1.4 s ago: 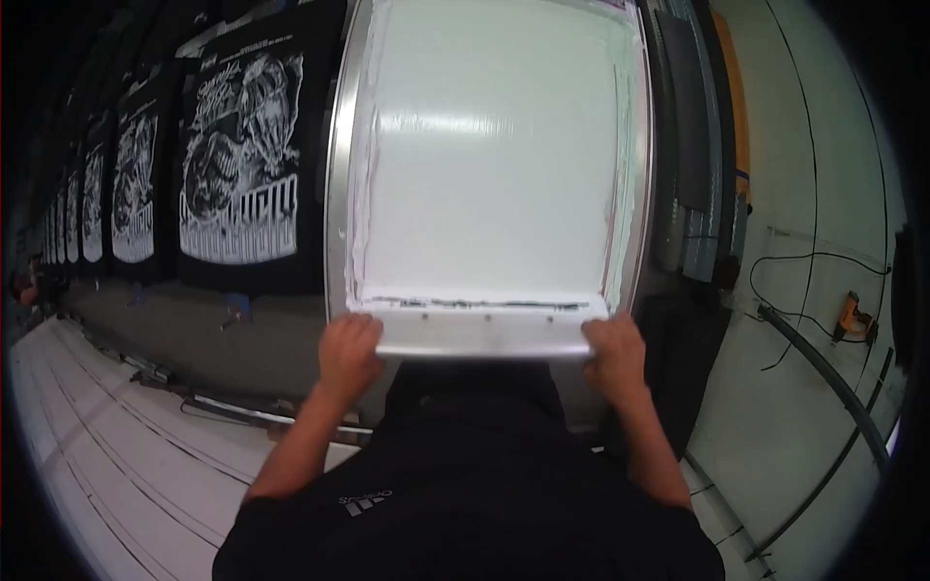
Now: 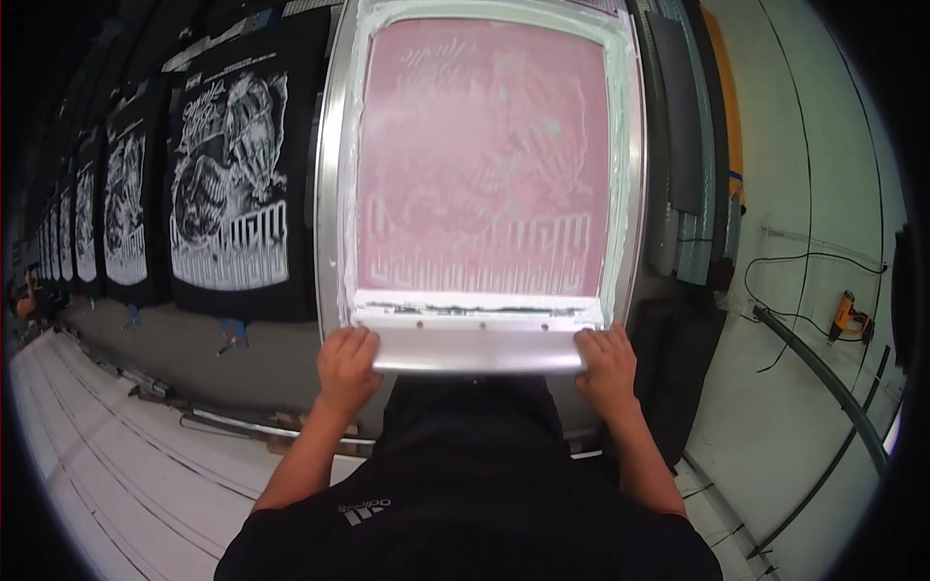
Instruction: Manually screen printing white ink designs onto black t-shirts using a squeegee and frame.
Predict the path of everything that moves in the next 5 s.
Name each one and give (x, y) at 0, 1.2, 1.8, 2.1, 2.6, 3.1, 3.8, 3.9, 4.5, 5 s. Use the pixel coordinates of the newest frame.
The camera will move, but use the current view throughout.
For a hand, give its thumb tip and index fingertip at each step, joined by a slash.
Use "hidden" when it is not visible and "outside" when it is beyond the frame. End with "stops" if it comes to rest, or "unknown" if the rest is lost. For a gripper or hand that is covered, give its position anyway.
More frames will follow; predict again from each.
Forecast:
aluminum screen printing frame with pink mesh: (482, 160) (480, 174) (485, 180) (486, 179) (481, 212) (587, 180) outside outside outside outside
long aluminum squeegee: (481, 346) outside (491, 263) (481, 382) (485, 309) (615, 293) (694, 60) (686, 15) outside outside
left hand: (368, 351)/(379, 329) (480, 397)/(475, 405) (481, 384)/(483, 391) (478, 387)/(472, 375) (297, 331)/(299, 328) (445, 321)/(440, 308) (583, 75)/(562, 74) (580, 23)/(557, 30) outside outside
right hand: (589, 360)/(582, 333) (591, 22)/(578, 7) (561, 274)/(539, 248) (532, 397)/(516, 380) (612, 335)/(613, 316) (736, 317)/(739, 289) (780, 62)/(774, 50) (766, 14)/(758, 5) unknown

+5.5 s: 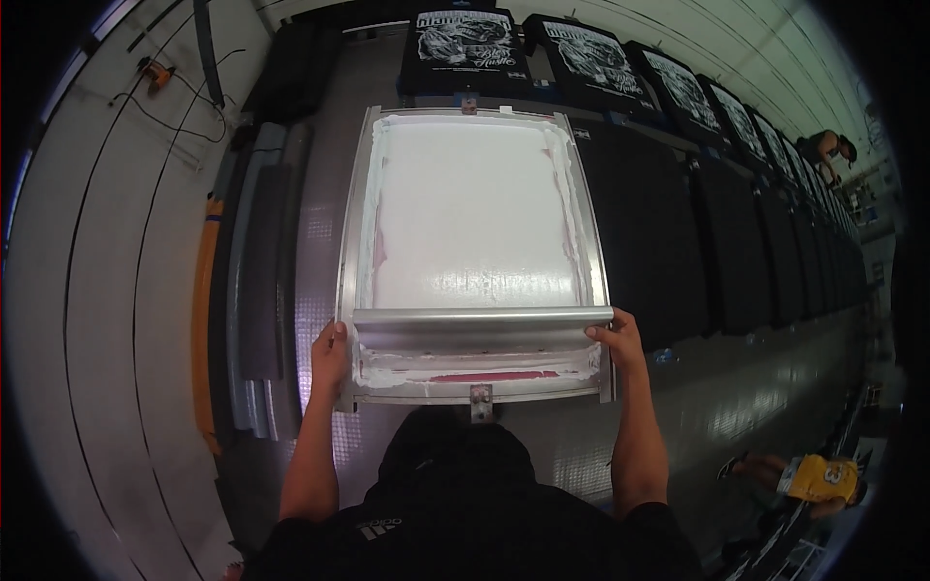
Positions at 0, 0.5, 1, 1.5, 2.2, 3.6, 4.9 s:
long aluminum squeegee: (482, 325) (476, 321) (473, 319) (470, 353) (459, 120) (461, 165) (459, 162)
left hand: (337, 325)/(352, 332) (331, 321)/(335, 328) (332, 314)/(344, 316) (381, 351)/(373, 320) (393, 135)/(394, 117) (381, 179)/(384, 159) (374, 187)/(378, 167)
right hand: (588, 337)/(587, 318) (584, 320)/(586, 305) (581, 323)/(581, 308) (587, 350)/(583, 338) (542, 132)/(536, 122) (555, 181)/(541, 165) (555, 184)/(543, 170)

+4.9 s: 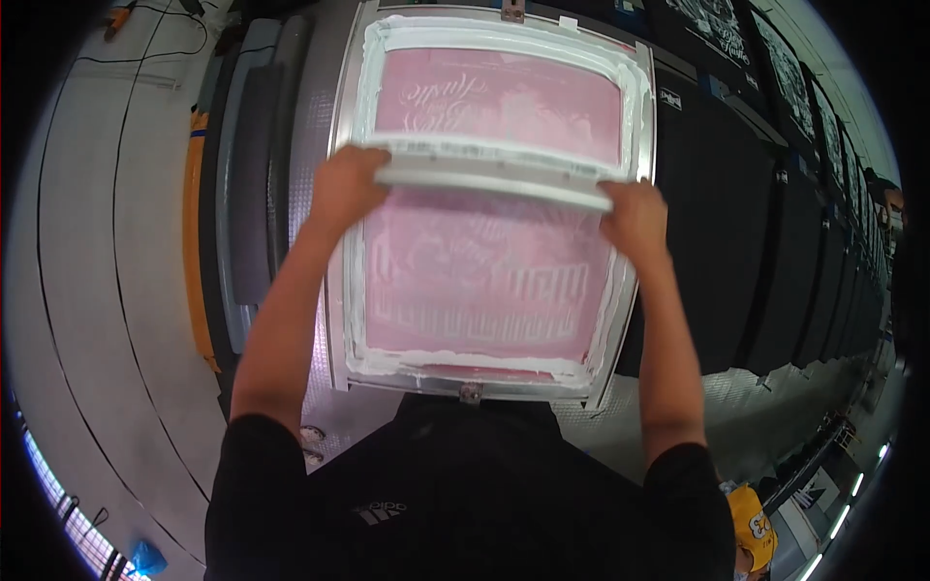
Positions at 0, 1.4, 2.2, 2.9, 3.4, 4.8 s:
long aluminum squeegee: (494, 171) (489, 186) (505, 64) (482, 236) (471, 377) (476, 381)
left hand: (378, 195)/(383, 168) (469, 399)/(465, 404) (450, 357)/(436, 349) (366, 252)/(371, 221) (365, 380)/(370, 367) (368, 380)/(375, 360)
right hand: (615, 221)/(604, 199) (563, 204)/(540, 181) (557, 91)/(544, 76) (604, 262)/(596, 245) (579, 395)/(571, 373) (583, 397)/(574, 371)

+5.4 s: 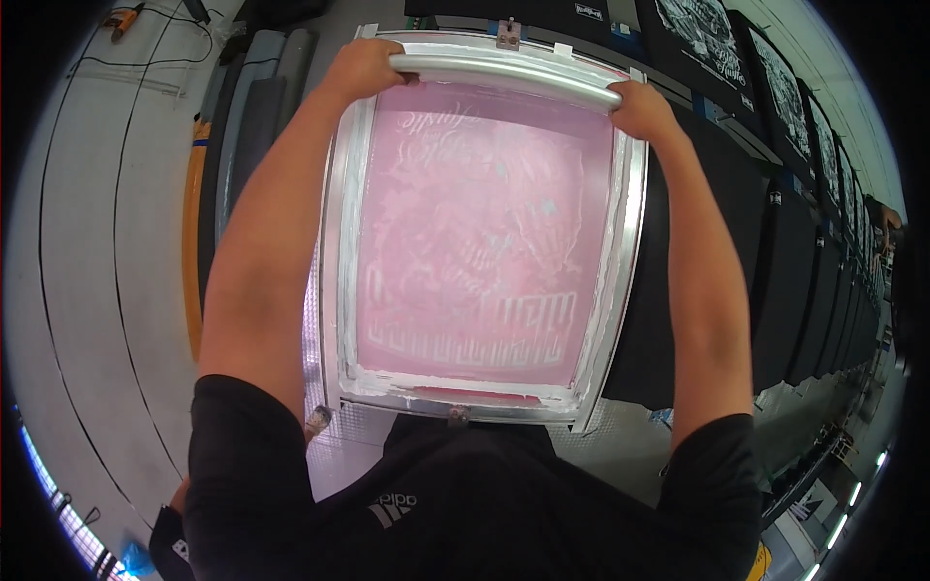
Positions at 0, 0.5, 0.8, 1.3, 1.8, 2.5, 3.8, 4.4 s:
aluminum screen printing frame with pink mesh: (482, 221) (482, 221) (479, 222) (482, 244) (489, 276) (630, 282) (672, 269) (664, 262)
long aluminum squeegee: (506, 73) (502, 43) (503, 49) (477, 351) (469, 394) (602, 380) (681, 354) (728, 315)
left hand: (413, 82)/(402, 62) (448, 422)/(437, 424) (461, 433)/(461, 430) (463, 422)/(462, 423) (429, 420)/(419, 419) (435, 359)/(432, 341) (589, 348)/(572, 332) (675, 310)/(678, 293)
right hand: (618, 116)/(606, 95) (618, 80)/(609, 58) (554, 65)/(535, 42) (530, 359)/(514, 344) (557, 415)/(563, 394) (691, 402)/(696, 385) (740, 375)/(743, 363) (768, 329)/(767, 317)

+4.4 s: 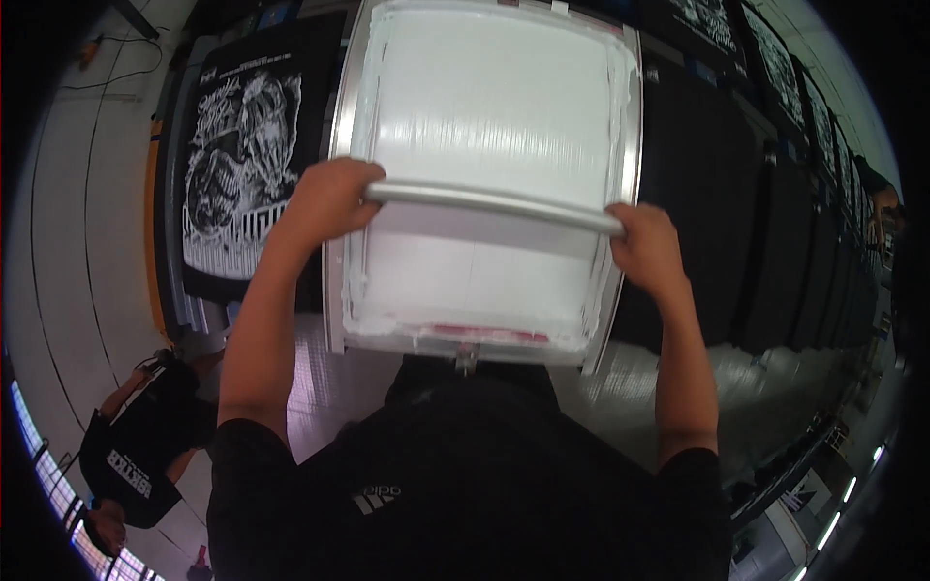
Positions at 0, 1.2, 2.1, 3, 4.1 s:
long aluminum squeegee: (494, 203) (470, 346) (470, 342) (499, 83) (487, 259)
left hand: (374, 199)/(376, 180) (369, 352)/(374, 334) (368, 351)/(374, 327) (391, 91)/(399, 67) (376, 270)/(386, 249)
right hand: (623, 235)/(615, 216) (574, 370)/(567, 346) (579, 366)/(569, 337) (611, 122)/(601, 99) (590, 298)/(586, 268)

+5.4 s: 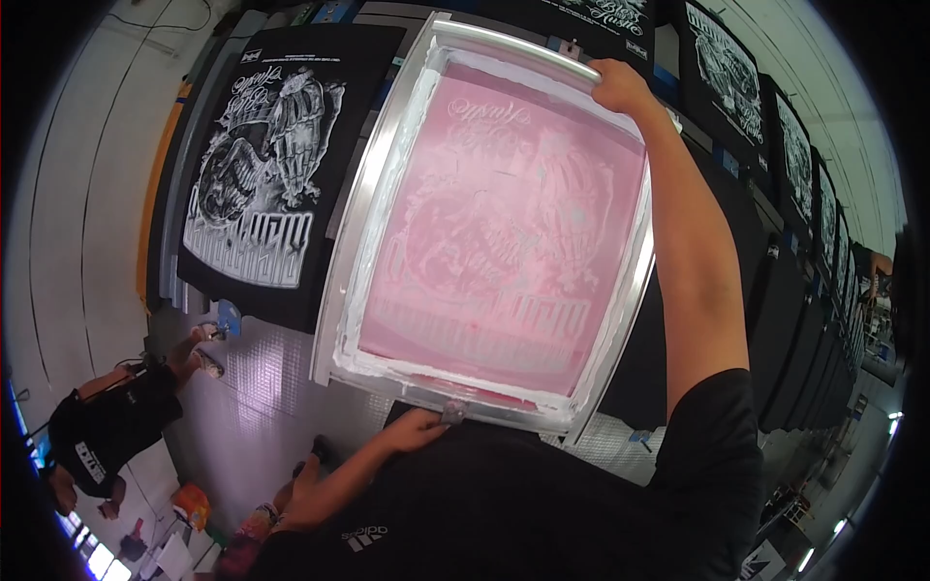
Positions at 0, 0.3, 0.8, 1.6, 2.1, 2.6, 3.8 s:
long aluminum squeegee: (555, 70) (517, 228) (485, 349) (548, 111) (460, 399) (492, 297) (457, 402)
left hand: (448, 429)/(443, 432) (452, 421)/(447, 427) (449, 418)/(445, 418) (445, 103)/(461, 76) (357, 382)/(366, 364) (376, 282)/(391, 259) (356, 385)/(368, 369)
right hand: (602, 92)/(588, 69) (579, 256)/(560, 225) (545, 373)/(533, 351) (633, 168)/(628, 151) (561, 429)/(558, 409) (586, 348)/(585, 321) (551, 435)/(549, 408)

